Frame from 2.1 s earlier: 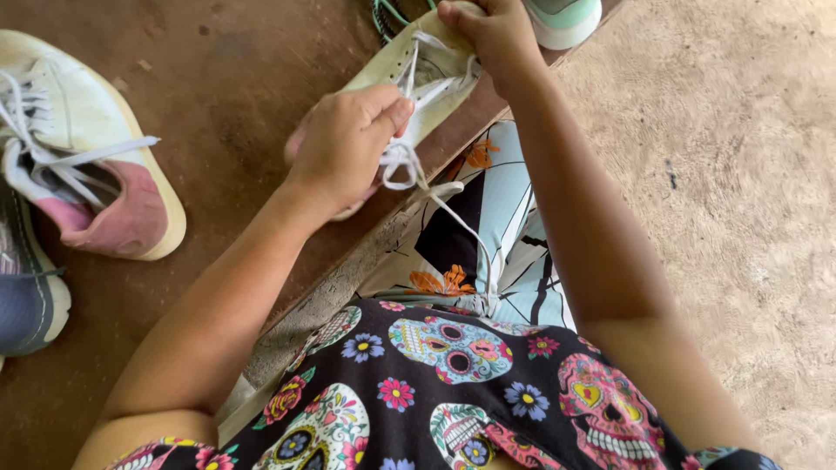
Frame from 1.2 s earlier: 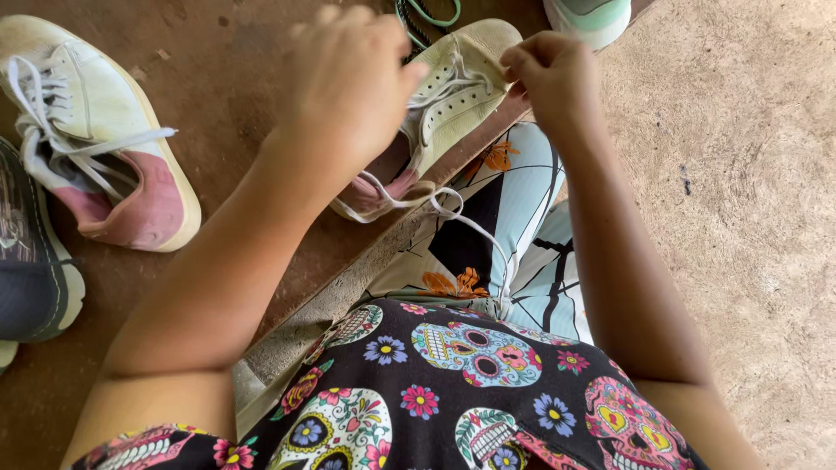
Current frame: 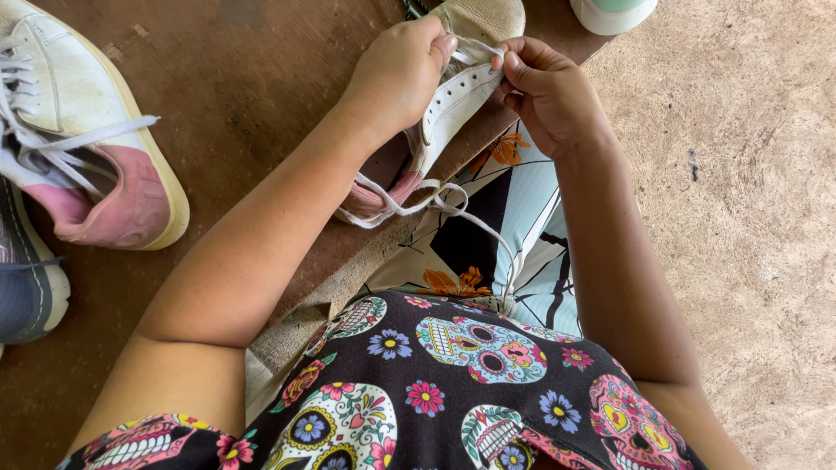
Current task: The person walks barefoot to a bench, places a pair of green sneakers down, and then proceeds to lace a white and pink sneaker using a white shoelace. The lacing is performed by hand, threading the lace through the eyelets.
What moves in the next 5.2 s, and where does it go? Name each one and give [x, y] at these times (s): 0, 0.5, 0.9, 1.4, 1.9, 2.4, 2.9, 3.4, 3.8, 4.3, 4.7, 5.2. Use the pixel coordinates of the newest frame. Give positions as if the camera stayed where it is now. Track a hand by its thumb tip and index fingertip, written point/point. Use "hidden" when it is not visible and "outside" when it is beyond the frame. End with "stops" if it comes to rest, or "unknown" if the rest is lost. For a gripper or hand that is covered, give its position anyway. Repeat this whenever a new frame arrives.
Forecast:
white and pink sneaker: [438, 112] [434, 114] [429, 106] [421, 109] [420, 113] [419, 115] [413, 110] [421, 110] [433, 113] stops
left hand: [453, 42]/[437, 54] [460, 52]/[449, 59] [455, 32]/[443, 68] outside/[421, 37] [435, 4]/[426, 49] [442, 12]/[433, 42] [441, 9]/[434, 36] [442, 27]/[440, 37] [443, 57]/[439, 48] [441, 56]/[433, 45] stops
right hand: [506, 52]/[499, 60] [519, 31]/[511, 58] [503, 40]/[499, 46] [490, 64]/[486, 48] [493, 59]/[494, 43] [483, 47]/[486, 45] [479, 48]/[492, 49] [487, 54]/[482, 51] [475, 55]/[489, 44] [490, 42]/[495, 35] [503, 50]/[490, 35] [484, 53]/[505, 66]

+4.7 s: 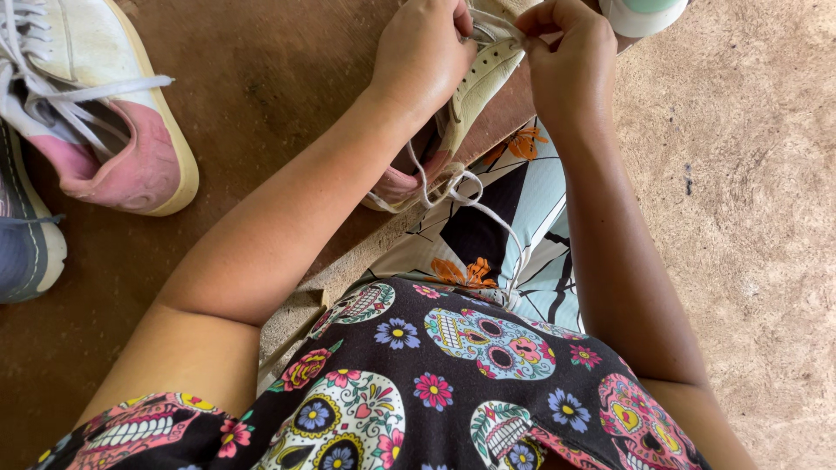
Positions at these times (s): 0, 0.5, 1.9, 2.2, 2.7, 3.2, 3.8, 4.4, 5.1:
white and pink sneaker: [462, 94] [460, 95] [456, 100] [451, 96] [436, 93] [461, 92] [449, 83] [452, 90] [450, 110]
white shoelace: [438, 191] [436, 191] [431, 189] [429, 186] [413, 175] [460, 180] [470, 160] [465, 167] [463, 172]
left hand: [469, 40]/[463, 32] [469, 40]/[459, 33] [459, 32]/[460, 35] [437, 24]/[438, 19] [406, 44]/[394, 48] [475, 89]/[468, 67] [447, 59]/[425, 44] [446, 59]/[423, 55] [478, 39]/[467, 29]
right hand: [536, 39]/[524, 22] [515, 40]/[535, 57] [509, 61]/[507, 38] [512, 59]/[509, 38] [506, 66]/[506, 45] [514, 86]/[517, 50] [502, 21]/[500, 33] [511, 19]/[505, 37] [506, 47]/[507, 27]

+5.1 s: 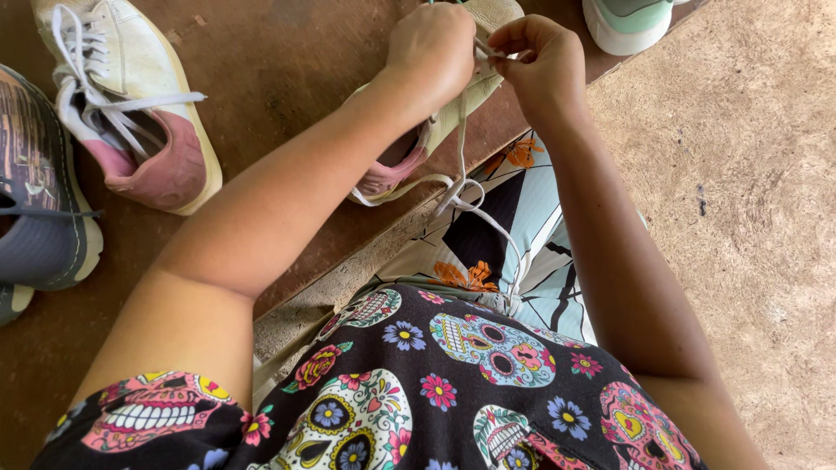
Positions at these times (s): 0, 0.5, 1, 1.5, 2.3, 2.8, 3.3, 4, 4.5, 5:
white and pink sneaker: [441, 115] [422, 103] [414, 97] [429, 69] [418, 82] [419, 100] [614, 89] stops
white shoelace: [460, 176] [458, 173] [449, 169] [464, 159] [466, 129] [571, 118] outside outside outside hidden
left hand: [469, 55]/[459, 47] [468, 46]/[459, 40] [427, 28]/[420, 30] [427, 188]/[427, 197] outside/[436, 10] [497, 69]/[502, 18] outside unknown
right hand: [494, 60]/[493, 43] [483, 76]/[486, 50] [484, 79]/[488, 55] [482, 85]/[495, 43] [464, 92]/[467, 87] [546, 45]/[524, 66] outside outside outside outside

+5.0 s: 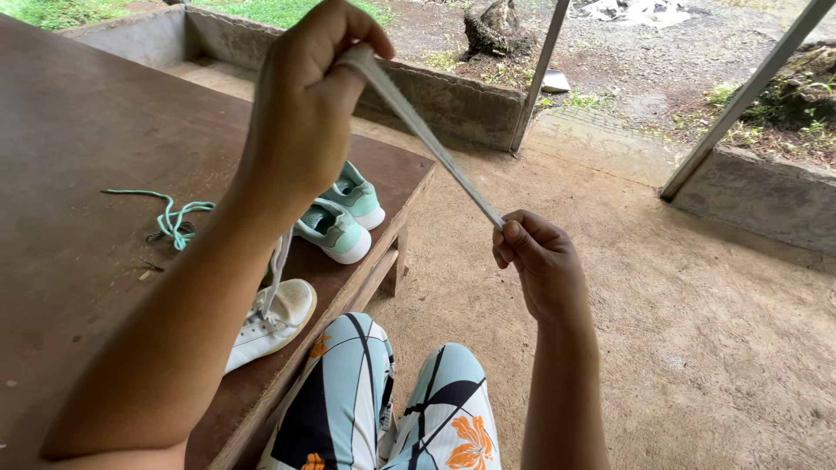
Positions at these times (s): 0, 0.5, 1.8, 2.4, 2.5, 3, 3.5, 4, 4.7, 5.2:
white and pink sneaker: [261, 326] [261, 326] [261, 326] [205, 353] [203, 355] [210, 338] [202, 333] [203, 330] [198, 333] [198, 334]
white shoelace: [421, 131] [338, 252] [320, 415] [281, 349] [282, 348] [250, 304] [235, 287] [261, 298] [261, 303] [256, 305]
left hand: [371, 59]/[389, 69] [193, 267]/[200, 262] [258, 350]/[259, 308] [235, 293]/[231, 291] [230, 288]/[227, 292] [236, 303]/[223, 302] [229, 291]/[222, 296] [203, 293]/[225, 293] [184, 296]/[202, 302] [183, 297]/[208, 300]
right hand: [512, 223]/[500, 237] [556, 234]/[544, 246] [406, 293]/[400, 313] [254, 314]/[256, 300] [251, 313]/[252, 298] [245, 300]/[259, 297] [219, 316]/[231, 304] [270, 299]/[291, 304] [256, 279]/[251, 275] [252, 281]/[245, 275]

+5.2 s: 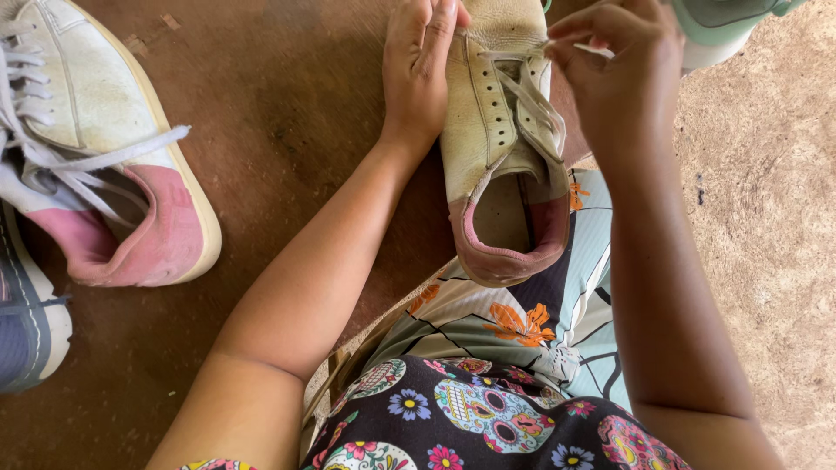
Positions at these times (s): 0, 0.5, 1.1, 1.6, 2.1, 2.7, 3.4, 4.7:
white shoelace: [533, 98] [527, 92] [525, 95] [538, 82] [519, 60] [512, 61] [517, 64] [500, 79]
left hand: [442, 4]/[459, 29] [446, 2]/[459, 30] [445, 8]/[460, 35] [457, 2]/[466, 31] [540, 24]/[527, 15] [497, 8]/outside [482, 51]/[498, 48] [491, 56]/[494, 53]
right hand: [554, 49]/[558, 31] [549, 50]/[555, 52] [543, 59]/[551, 56] [554, 47]/[557, 48] [540, 26]/[550, 12] [528, 49]/outside [528, 67]/[518, 24] [521, 77]/[500, 41]

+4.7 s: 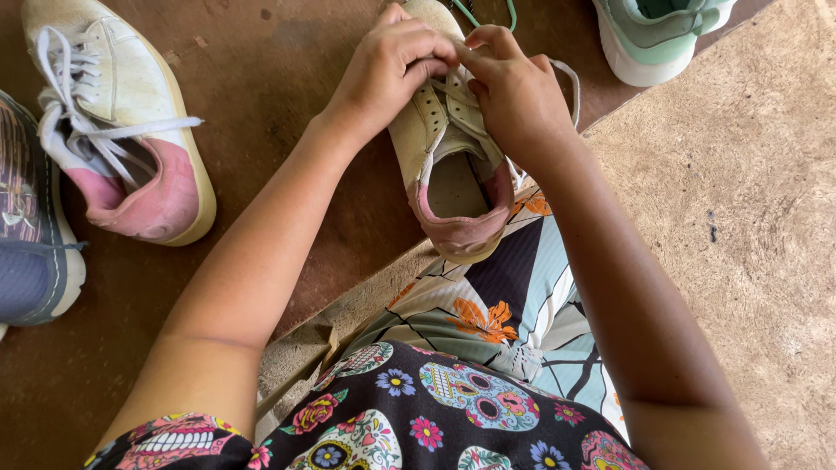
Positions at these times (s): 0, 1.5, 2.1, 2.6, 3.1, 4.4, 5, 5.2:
white and pink sneaker: [449, 133] [442, 135] [444, 163] [444, 163] [444, 163] [435, 137] [432, 132] [435, 123]
white shoelace: [457, 86] [450, 95] [591, 96] [574, 99] [535, 118] [451, 103] [448, 97] [448, 85]
left hand: [448, 68]/[448, 64] [423, 87]/[424, 81] [562, 94]/[573, 85] [428, 22]/[441, 34] [418, 26]/[439, 34] [439, 83]/[407, 50] [402, 79]/[404, 67] [399, 73]/[409, 62]
right hand: [475, 84]/[454, 56] [460, 98]/[470, 92] [664, 81]/[625, 119] [791, 209]/[766, 237] outside [449, 153]/[442, 154] [446, 154]/[441, 146] [451, 142]/[446, 131]

